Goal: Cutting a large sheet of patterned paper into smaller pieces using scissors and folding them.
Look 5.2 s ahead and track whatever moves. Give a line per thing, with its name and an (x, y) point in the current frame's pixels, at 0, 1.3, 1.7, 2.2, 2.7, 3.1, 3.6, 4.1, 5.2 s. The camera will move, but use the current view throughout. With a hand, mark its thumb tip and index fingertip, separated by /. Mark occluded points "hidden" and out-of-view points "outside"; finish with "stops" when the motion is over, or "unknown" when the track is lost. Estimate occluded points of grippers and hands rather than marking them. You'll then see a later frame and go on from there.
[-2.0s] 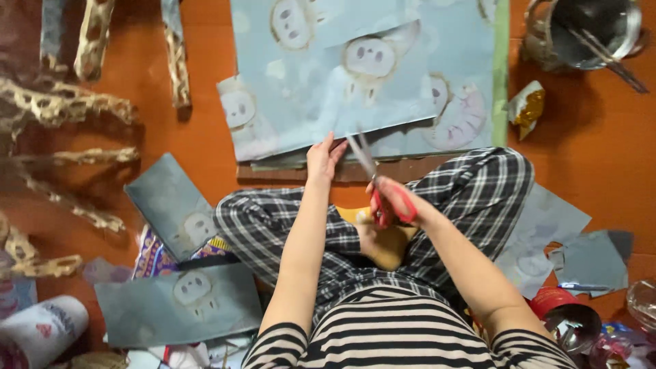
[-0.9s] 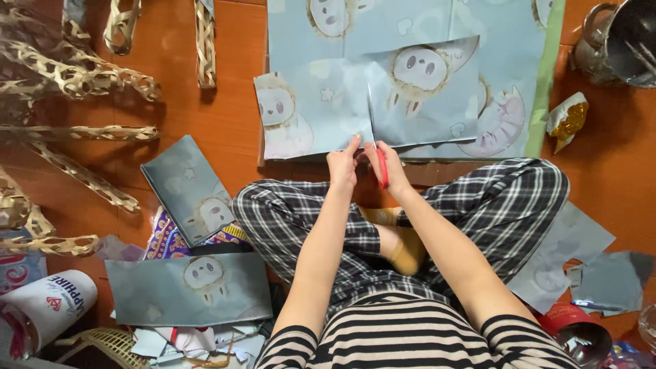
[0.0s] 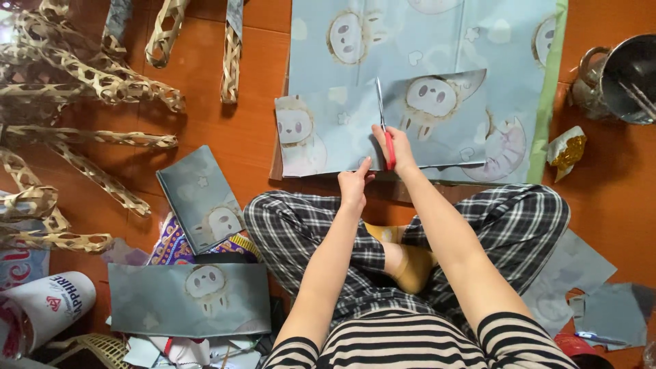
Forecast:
red-handled scissors: (385, 131) (506, 108) (514, 131) (501, 137) (511, 134) (521, 116) stops
blue paper piece with pale pink print: hidden (237, 160) (208, 182) (185, 274) (194, 271) stops
folded blue patterned paper strip: (381, 121) (404, 153) (404, 153) (404, 153) (434, 133) (437, 127) (434, 117) (435, 113) (424, 97)
left hand: (370, 157)/(367, 166) (248, 196)/(235, 180) (203, 207)/(194, 193) (186, 298)/(184, 292) (195, 261)/(173, 263) (343, 146)/(344, 133) (364, 115)/(356, 111) (366, 105)/(366, 112) (363, 115)/(357, 118)
right hand: (371, 126)/(377, 142) (482, 86)/(510, 85) (488, 111)/(520, 107) (475, 123)/(509, 118) (459, 114)/(474, 103) (447, 124)/(458, 116) (466, 128)/(469, 116) (466, 114)/(463, 118) (454, 113)/(458, 115)

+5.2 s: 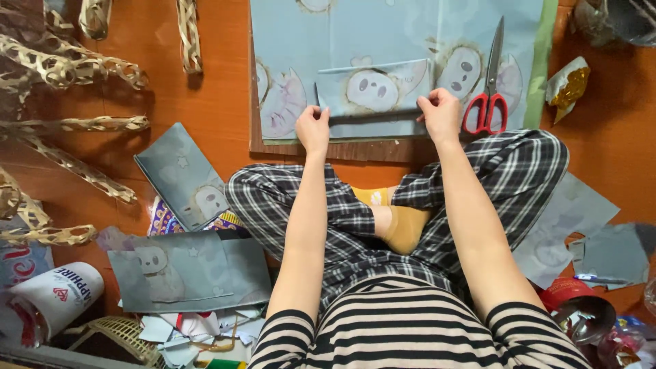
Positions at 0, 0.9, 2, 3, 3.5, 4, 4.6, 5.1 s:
blue paper piece with rabbit print: hidden hidden hidden (399, 75) (305, 192) (174, 268) (187, 271) (187, 271)
folded blue patterned paper strip: (373, 92) (353, 143) (354, 144) (418, 119) (325, 138) (325, 138) (325, 138) (350, 121)
left hand: (329, 110)/(323, 113) (345, 151)/(358, 122) (363, 161)/(344, 125) (369, 69)/(372, 54) (284, 179)/(285, 164) (190, 276)/(199, 273) (199, 283)/(185, 303) (268, 168)/(264, 162)
right hand: (421, 99)/(425, 101) (389, 86)/(391, 80) (352, 141)/(352, 140) (441, 135)/(448, 124) (293, 188)/(284, 169) (370, 162)/(366, 155) (388, 166)/(387, 150) (413, 124)/(411, 119)

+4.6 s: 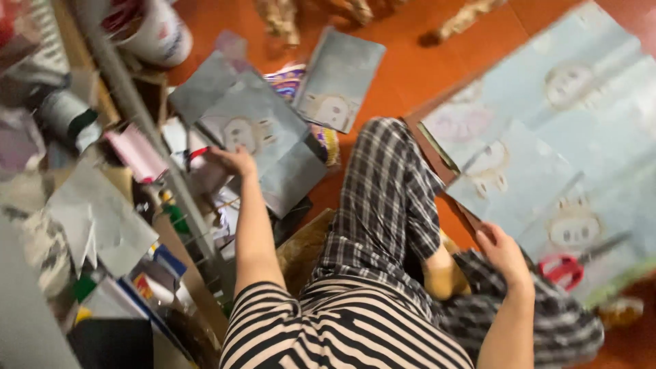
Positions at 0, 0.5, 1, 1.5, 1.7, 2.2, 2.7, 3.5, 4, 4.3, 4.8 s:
folded blue patterned paper strip: (512, 179) (506, 186) (507, 184) (561, 153) (557, 163) (502, 199) (505, 184) (515, 185) (513, 181) (509, 177) (498, 174)
left hand: (237, 144)/(211, 144) (429, 147)/(436, 141) (456, 181)/(455, 172) (463, 165)/(469, 144) (460, 166)/(485, 132) (452, 170)/(453, 171) (451, 159)/(440, 163) (472, 184)/(487, 163) (465, 186)/(478, 162) (459, 184)/(479, 160) (441, 172)/(471, 145)
right hand: (476, 235)/(481, 225) (506, 229)/(504, 226) (500, 213)/(510, 214) (578, 182)/(585, 166) (521, 200)/(519, 185) (502, 223)/(505, 218) (515, 202)/(517, 207) (523, 198)/(530, 190) (503, 190)/(511, 174) (477, 180)/(491, 165) (481, 200)/(506, 177)

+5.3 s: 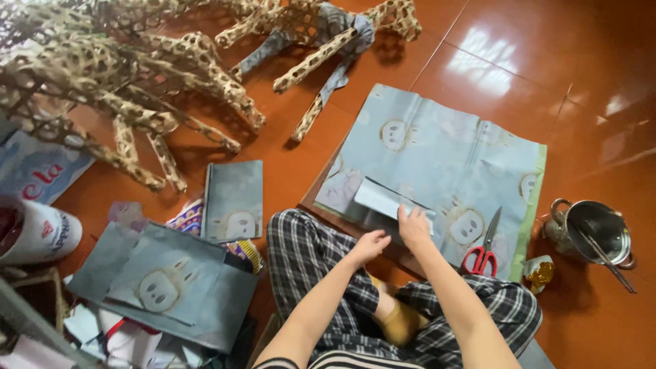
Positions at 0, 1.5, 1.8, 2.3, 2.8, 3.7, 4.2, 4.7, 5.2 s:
red-handled scissors: (485, 249) (478, 235) (473, 226) (412, 261) (388, 273) (388, 270) (394, 269) (396, 287) (391, 237)
folded blue patterned paper strip: (391, 205) (363, 210) (369, 204) (359, 195) (370, 221) (375, 228) (384, 214) (392, 213) (405, 214)
left hand: (393, 236)/(387, 230) (363, 219)/(353, 209) (367, 217)/(355, 205) (352, 217)/(343, 189) (345, 239)/(354, 211) (353, 241)/(365, 214) (368, 222)/(367, 217) (381, 228)/(377, 218) (385, 221)/(377, 216)
right hand: (402, 216)/(400, 202) (470, 242)/(485, 234) (463, 227)/(484, 226) (416, 269)/(388, 260) (376, 294)/(375, 275) (375, 274)/(372, 268) (381, 266)/(378, 260) (374, 252)/(373, 243) (374, 237)/(368, 256)

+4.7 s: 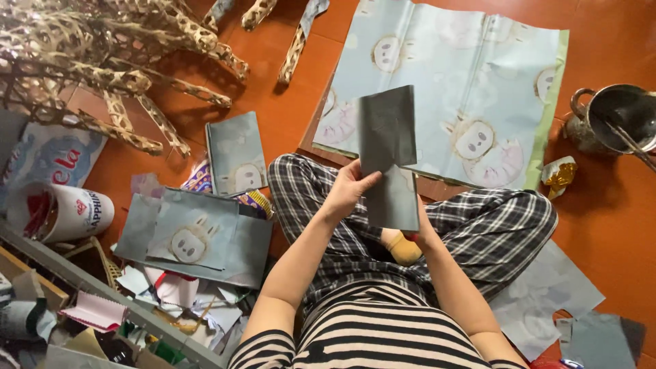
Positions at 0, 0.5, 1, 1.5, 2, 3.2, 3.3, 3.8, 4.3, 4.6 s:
red-handled scissors: (412, 232) (401, 182) (405, 194) (465, 185) (461, 175) stops
folded blue patterned paper strip: (390, 156) (407, 155) (419, 165) (402, 167) (399, 169) outside (599, 286) (587, 291) stops
small blue paper cutout: hidden hidden hidden hidden hidden (414, 163) (414, 163) (414, 163) (454, 152) (573, 162)
left hand: (383, 174)/(379, 164) (390, 165)/(382, 162) (395, 175)/(388, 180) (370, 170)/(373, 162) (370, 179)/(375, 167) (366, 183)/(371, 181) (359, 178)/(364, 176) (344, 161)/(346, 160) (351, 158)/(353, 158) (346, 152)/(346, 150)
right hand: (387, 199)/(385, 191) (386, 184)/(383, 205) (393, 193)/(392, 195) (457, 187)/(464, 180) (429, 191)/(412, 189) (645, 284)/(634, 285) (578, 278)/(578, 281) (415, 177)/(433, 157) (436, 175)/(434, 164) (548, 175)/(550, 172)

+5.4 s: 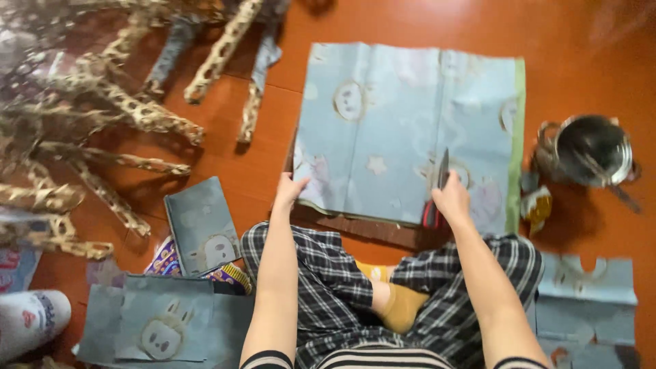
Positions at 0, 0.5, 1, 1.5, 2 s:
red-handled scissors: (438, 193) (454, 203) (459, 206) (460, 227) (460, 227)
large blue and green patterned paper sheet: (410, 135) (366, 149) (365, 161) (356, 168) (345, 175)
left hand: (309, 179)/(297, 174) (262, 167)/(263, 157) (317, 210)/(308, 199) (277, 193)/(266, 185) (300, 218)/(296, 199)
right hand: (436, 190)/(448, 174) (448, 183)/(460, 170) (455, 199)/(468, 183) (413, 204)/(428, 205) (375, 206)/(378, 197)

